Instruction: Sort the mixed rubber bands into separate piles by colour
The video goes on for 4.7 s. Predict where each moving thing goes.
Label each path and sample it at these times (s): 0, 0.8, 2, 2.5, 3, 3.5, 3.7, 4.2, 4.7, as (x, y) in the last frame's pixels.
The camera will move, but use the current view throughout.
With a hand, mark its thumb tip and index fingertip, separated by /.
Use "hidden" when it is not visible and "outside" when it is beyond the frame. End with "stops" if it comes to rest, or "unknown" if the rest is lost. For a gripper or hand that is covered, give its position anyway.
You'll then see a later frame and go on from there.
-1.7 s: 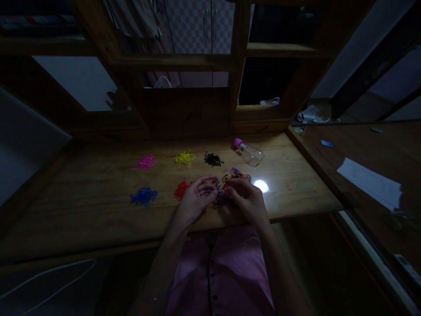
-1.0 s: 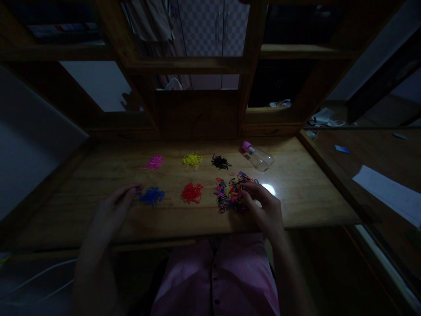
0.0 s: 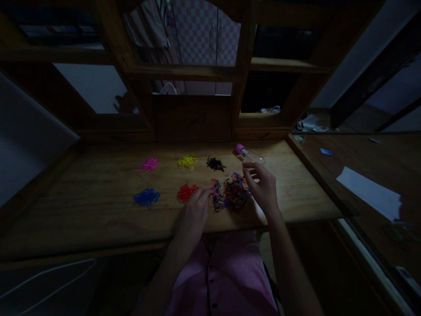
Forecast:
left hand: (209, 199)/(217, 193) (216, 201)/(222, 199) (215, 199)/(221, 197) (215, 198)/(218, 197) (217, 216)/(223, 217) (217, 213)/(222, 213) (215, 200)/(216, 203) (218, 188)/(218, 192) (219, 194)/(219, 196)
right hand: (247, 171)/(243, 167) (258, 189)/(255, 187) (259, 189)/(255, 188) (259, 189)/(255, 188) (258, 189)/(255, 187) (259, 189)/(255, 188) (259, 189)/(255, 188) (253, 195)/(249, 193) (224, 201)/(221, 193)

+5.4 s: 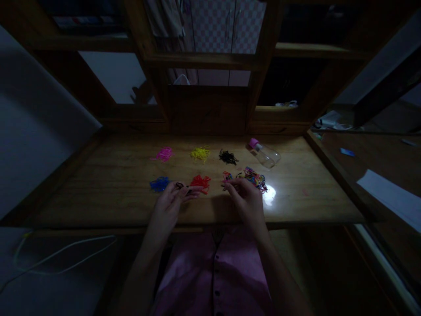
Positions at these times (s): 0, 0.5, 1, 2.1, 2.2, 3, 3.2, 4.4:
few black rubber bands: (180, 186) (206, 151) (224, 151) hidden hidden hidden hidden hidden
left hand: (190, 187)/(189, 189) (213, 155)/(213, 157) (228, 153)/(228, 151) (233, 207)/(236, 202) (233, 207)/(236, 203) (232, 190)/(236, 186) (232, 193)/(237, 192) (223, 191)/(225, 188)
right hand: (231, 185)/(228, 185) (247, 185)/(242, 181) (271, 189)/(268, 186) (279, 186)/(277, 184) (279, 187)/(277, 184) (262, 199)/(257, 195) (259, 194)/(255, 194) (266, 185)/(262, 182)

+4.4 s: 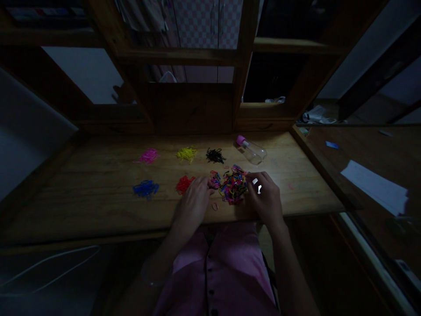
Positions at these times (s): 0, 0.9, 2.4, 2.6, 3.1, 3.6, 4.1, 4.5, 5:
small bunch of black rubber bands: hidden (215, 184) (207, 179) (207, 156) hidden hidden hidden hidden hidden
left hand: (211, 191)/(212, 188) (216, 187)/(217, 184) (199, 167)/(213, 167) (201, 144)/(213, 149) (211, 175)/(216, 169) (223, 185)/(230, 180) (230, 189)/(233, 180) (209, 196)/(216, 195) (220, 204)/(228, 203)
right hand: (251, 183)/(247, 180) (237, 173)/(236, 174) (249, 177)/(244, 175) (255, 179)/(250, 176) (266, 181)/(262, 177) (262, 175)/(256, 172) (237, 165)/(227, 170) (229, 165)/(225, 178) (255, 172)/(247, 174)

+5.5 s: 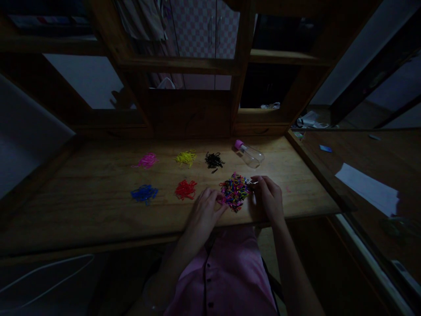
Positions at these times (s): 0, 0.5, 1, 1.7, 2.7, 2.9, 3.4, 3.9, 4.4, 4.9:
small bunch of pink rubber bands: (222, 199) (222, 198) (212, 193) (145, 158) hidden hidden hidden hidden hidden hidden
left hand: (227, 205)/(225, 199) (222, 203)/(227, 201) (213, 196)/(215, 194) (146, 161)/(144, 159) (223, 190)/(226, 191) (221, 189)/(223, 189) (218, 195)/(219, 201) stops
right hand: (261, 179)/(253, 179) (260, 179)/(253, 179) (260, 179)/(253, 180) (261, 179)/(254, 180) (265, 179)/(258, 180) (264, 179)/(257, 180) (256, 191)/(255, 188) (253, 193)/(252, 192) (254, 192)/(255, 192) (255, 190)/(256, 189)

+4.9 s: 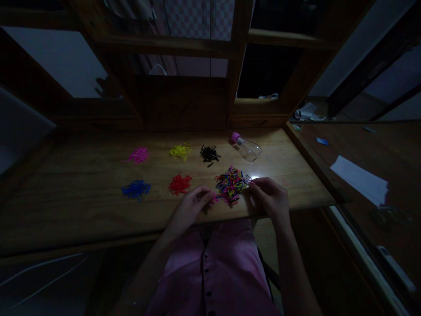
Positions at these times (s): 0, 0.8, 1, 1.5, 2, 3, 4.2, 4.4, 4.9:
small bunch of pink rubber bands: (214, 200) (226, 200) (226, 198) (219, 193) (215, 191) (210, 192) (136, 155) hidden hidden
left hand: (214, 193)/(215, 198) (226, 199)/(229, 193) (223, 201)/(227, 196) (213, 196)/(217, 191) (212, 194)/(214, 187) (205, 195)/(211, 188) (111, 142)/(123, 140) (112, 149)/(122, 143) (216, 201)/(223, 195)
right hand: (252, 184)/(253, 183) (236, 204)/(224, 198) (235, 202)/(227, 192) (248, 194)/(242, 190) (239, 199)/(236, 198) (228, 201)/(224, 198) (250, 192)/(248, 194) (259, 190)/(257, 191) (254, 197)/(251, 190)

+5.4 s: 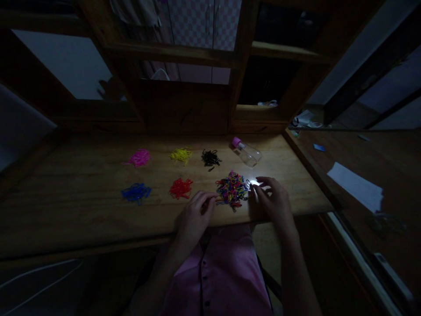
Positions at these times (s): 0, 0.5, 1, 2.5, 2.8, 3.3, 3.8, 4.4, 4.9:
small clump of dark rubber bands: hidden hidden hidden (247, 191) (235, 198) (257, 192) (257, 198) (235, 210) (234, 211)
left hand: (215, 201)/(220, 199) (214, 200)/(220, 200) (213, 201)/(218, 201) (219, 190)/(216, 185) (232, 195)/(227, 188) (216, 178)/(223, 175) (220, 181)/(222, 182) (220, 179)/(220, 180) (222, 176)/(219, 177)
right hand: (257, 186)/(256, 182) (256, 194)/(250, 190) (247, 199)/(248, 197) (249, 196)/(250, 194) (238, 200)/(238, 197) (257, 190)/(257, 184) (261, 194)/(260, 188) (255, 183)/(256, 180) (241, 216)/(234, 209)

